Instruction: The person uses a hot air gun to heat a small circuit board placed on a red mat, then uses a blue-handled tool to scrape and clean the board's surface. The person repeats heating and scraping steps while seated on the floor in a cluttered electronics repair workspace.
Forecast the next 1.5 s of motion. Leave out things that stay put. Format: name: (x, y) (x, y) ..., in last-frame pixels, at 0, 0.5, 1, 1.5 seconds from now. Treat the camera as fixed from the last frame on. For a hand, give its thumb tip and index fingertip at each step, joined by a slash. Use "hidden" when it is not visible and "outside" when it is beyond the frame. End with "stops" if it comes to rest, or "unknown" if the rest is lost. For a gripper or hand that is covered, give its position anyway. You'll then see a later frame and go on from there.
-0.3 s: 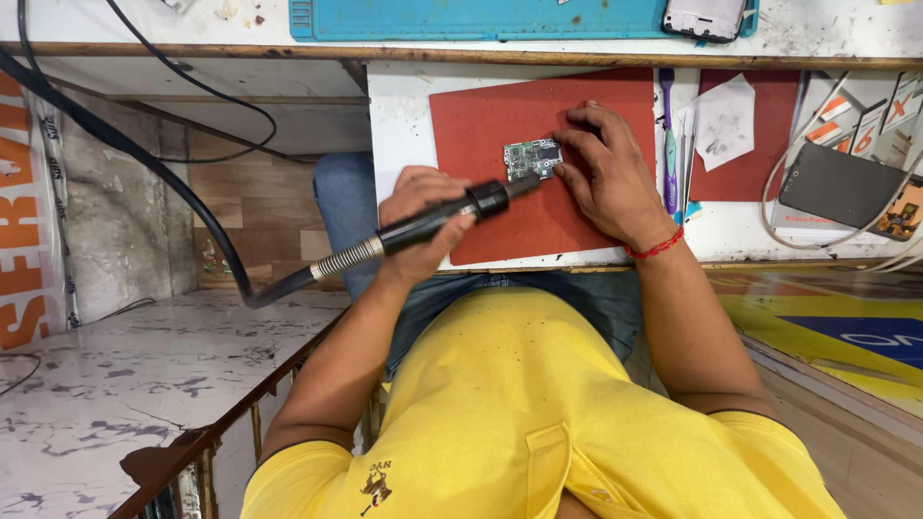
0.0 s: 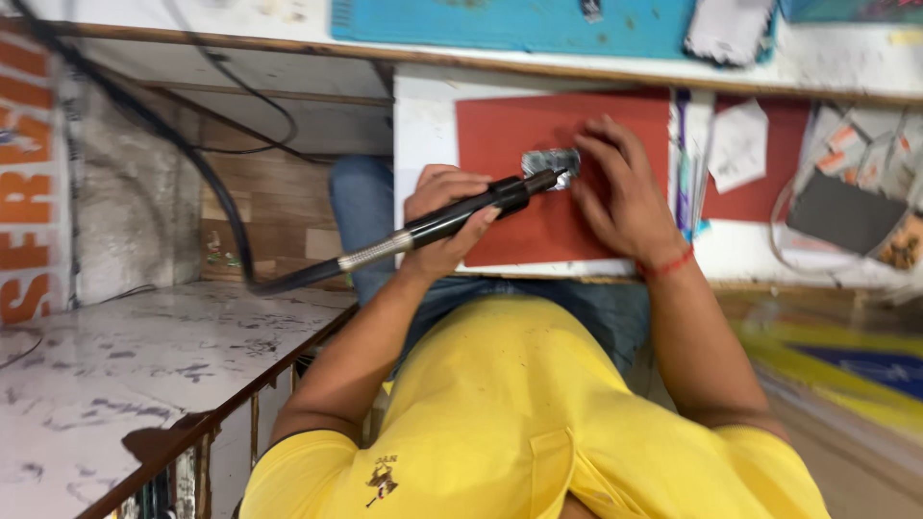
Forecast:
black hot air gun with hose: (464, 213) (353, 115) outside outside
left hand: (500, 212)/(488, 191) (305, 146)/(312, 116) outside outside
right hand: (571, 185)/(574, 136) (554, 191)/(594, 139) (564, 230)/(587, 204) (560, 235)/(581, 213)

